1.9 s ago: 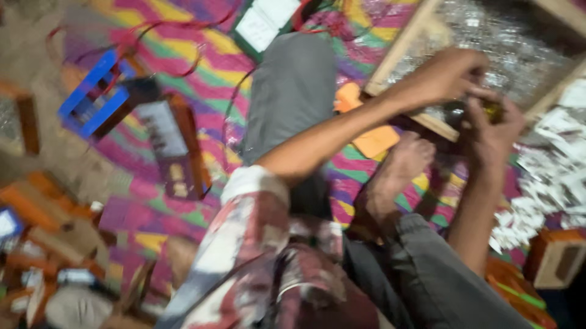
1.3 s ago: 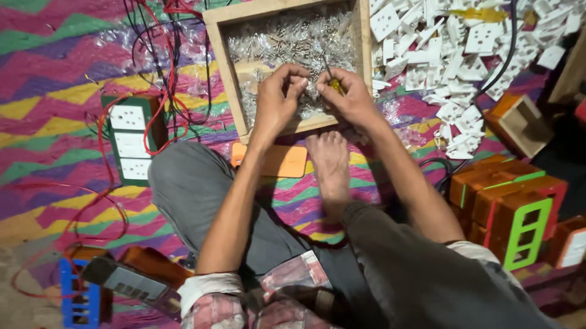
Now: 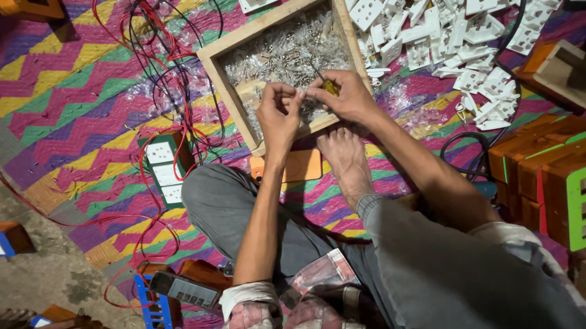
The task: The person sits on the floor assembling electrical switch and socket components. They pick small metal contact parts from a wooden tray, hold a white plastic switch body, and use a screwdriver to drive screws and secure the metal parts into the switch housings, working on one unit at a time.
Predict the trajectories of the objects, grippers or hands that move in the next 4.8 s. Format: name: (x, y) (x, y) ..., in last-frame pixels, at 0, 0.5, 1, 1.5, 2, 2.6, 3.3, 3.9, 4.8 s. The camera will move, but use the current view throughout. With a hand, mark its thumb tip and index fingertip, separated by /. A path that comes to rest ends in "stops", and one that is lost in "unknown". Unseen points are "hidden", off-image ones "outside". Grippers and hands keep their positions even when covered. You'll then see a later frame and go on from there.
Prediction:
yellow-handled screwdriver: (328, 85) (327, 88) hidden hidden hidden (347, 88) (328, 109) (335, 105) (327, 96)
small clear screw packet: (303, 95) (306, 95) (295, 92) (298, 93) (315, 101) (307, 97) (308, 112) (316, 111) (299, 105)
left hand: (299, 94)/(291, 92) (309, 97)/(305, 92) (286, 89)/(285, 86) (287, 92)/(287, 86) (306, 109)/(310, 95) (303, 98)/(301, 92) (300, 105)/(302, 100) (308, 119)/(313, 113) (293, 105)/(293, 103)
right hand: (310, 93)/(313, 90) (312, 96)/(312, 94) (310, 90)/(303, 88) (309, 96)/(298, 89) (319, 74)/(313, 68) (327, 83)/(320, 77) (314, 107)/(321, 101) (329, 94)/(332, 95) (305, 104)/(304, 99)

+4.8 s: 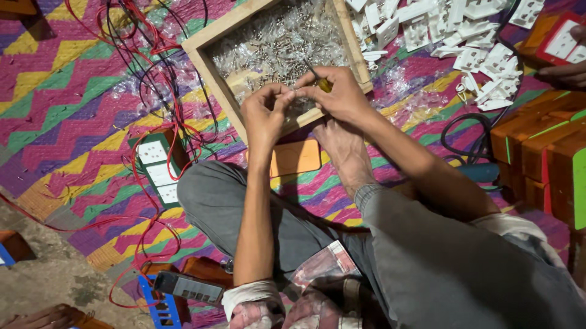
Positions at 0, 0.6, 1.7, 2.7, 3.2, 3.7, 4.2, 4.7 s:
yellow-handled screwdriver: (322, 82) (325, 72) (326, 71) (318, 80) (315, 84) (321, 77) hidden hidden
small clear screw packet: (294, 94) (256, 84) hidden hidden hidden hidden hidden hidden
small clear screw packet: hidden hidden hidden (293, 84) (292, 87) (295, 79) (284, 77) (283, 77)
left hand: (288, 94)/(287, 92) (255, 81)/(254, 82) (273, 78)/(272, 75) (283, 83)/(282, 82) (287, 83)/(283, 81) (295, 80)/(294, 77) (277, 77)/(277, 71) (273, 79)/(274, 73)
right hand: (300, 93)/(298, 87) (306, 73)/(301, 58) (306, 70)/(300, 67) (300, 85)/(299, 82) (296, 93)/(297, 86) (302, 79)/(302, 79) (300, 83)/(291, 73) (300, 88)/(287, 76)

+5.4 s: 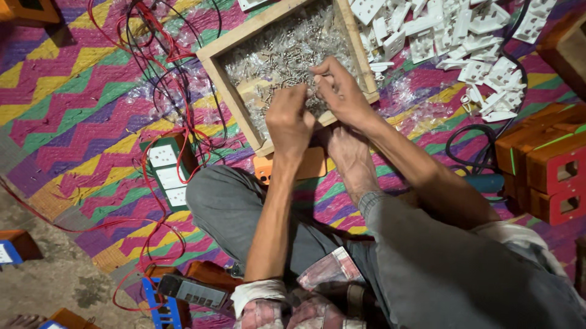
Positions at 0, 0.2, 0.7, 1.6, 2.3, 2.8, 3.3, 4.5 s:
yellow-handled screwdriver: hidden hidden (332, 89) (317, 116) (324, 128) (394, 99) (462, 70) (318, 91)
small clear screw packet: (309, 90) (298, 87) (305, 88) (294, 109) (296, 123) (276, 116) (257, 110) (291, 92)
left hand: (301, 105)/(302, 86) (292, 88)/(292, 83) (303, 92)/(302, 90) (286, 102)/(286, 100) (284, 108)/(285, 105) (255, 104)/(255, 103) (252, 102)/(249, 101) (287, 96)/(286, 94)
right hand: (314, 80)/(309, 73) (314, 82)/(308, 75) (310, 90)/(308, 86) (302, 121)/(303, 113) (305, 128)/(305, 125) (314, 141)/(306, 141) (444, 52)/(450, 52) (299, 95)/(299, 85)

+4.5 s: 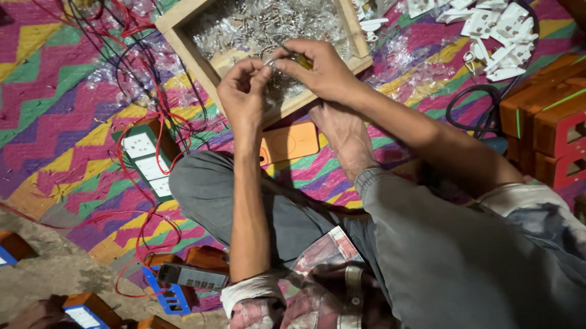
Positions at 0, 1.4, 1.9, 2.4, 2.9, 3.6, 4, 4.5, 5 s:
yellow-handled screwdriver: (300, 60) (295, 56) (303, 34) (305, 47) (301, 55) (306, 50) (288, 37) hidden hidden
small clear screw packet: hidden hidden hidden (264, 62) (275, 65) (274, 53) (279, 51) (257, 48) (259, 51)
left hand: (266, 68)/(264, 66) (173, 75)/(148, 65) (230, 76)/(227, 51) (260, 61)/(255, 59) (267, 62)/(266, 57) (267, 54)/(270, 49) (271, 56)/(271, 51) (249, 51)/(247, 47) (253, 54)/(252, 49)
right hand: (279, 67)/(279, 55) (281, 65)/(283, 48) (295, 37)/(289, 47) (285, 51)/(283, 50) (278, 74)/(276, 62) (288, 53)/(293, 55) (293, 44)/(287, 50) (280, 64)/(266, 41) (280, 64)/(264, 47)

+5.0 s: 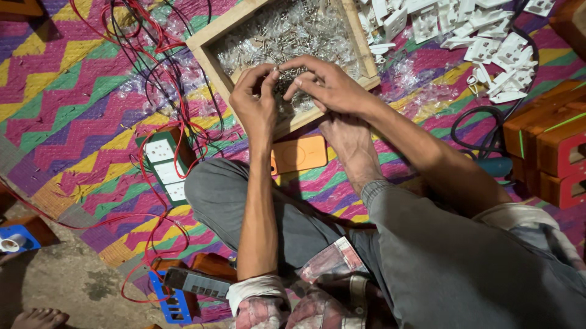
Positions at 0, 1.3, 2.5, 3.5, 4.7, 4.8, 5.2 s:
yellow-handled screwdriver: hidden (333, 67) (317, 87) (315, 80) (319, 71) stops
small clear screw packet: (278, 71) (284, 75) (292, 80) (289, 83) hidden hidden hidden
left hand: (272, 73)/(272, 69) (283, 79)/(280, 73) (286, 78)/(282, 73) (283, 82)/(282, 83) (173, 89)/(141, 86) (191, 82)/(153, 75) (252, 84)/(240, 73)
right hand: (297, 83)/(283, 67) (316, 62)/(304, 67) (292, 89)/(295, 80) (295, 86)/(293, 83) (303, 68)/(312, 83) stops

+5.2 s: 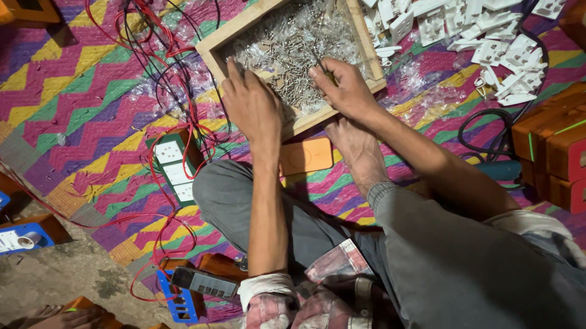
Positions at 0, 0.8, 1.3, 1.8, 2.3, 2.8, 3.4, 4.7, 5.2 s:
yellow-handled screwdriver: (328, 74) (327, 74) (331, 73) (326, 78) hidden hidden hidden (340, 77) hidden
small clear screw packet: hidden hidden (302, 69) (303, 77) (302, 73) (297, 71) (298, 77) (313, 78) (311, 90)
left hand: (261, 86)/(250, 76) (274, 85)/(247, 61) (293, 79)/(293, 73) (297, 80)/(295, 72) (291, 76)/(291, 73) (284, 74)/(283, 69) (288, 86)/(289, 70) (312, 82)/(309, 76) (305, 91)/(308, 86)
right hand: (312, 72)/(322, 87) (311, 73)/(323, 88) (309, 78)/(308, 59) (308, 81)/(312, 80) (319, 66)/(309, 67) (311, 85)/(299, 71) (304, 83)/(302, 77) (319, 80)/(318, 78) (318, 91)/(320, 82)

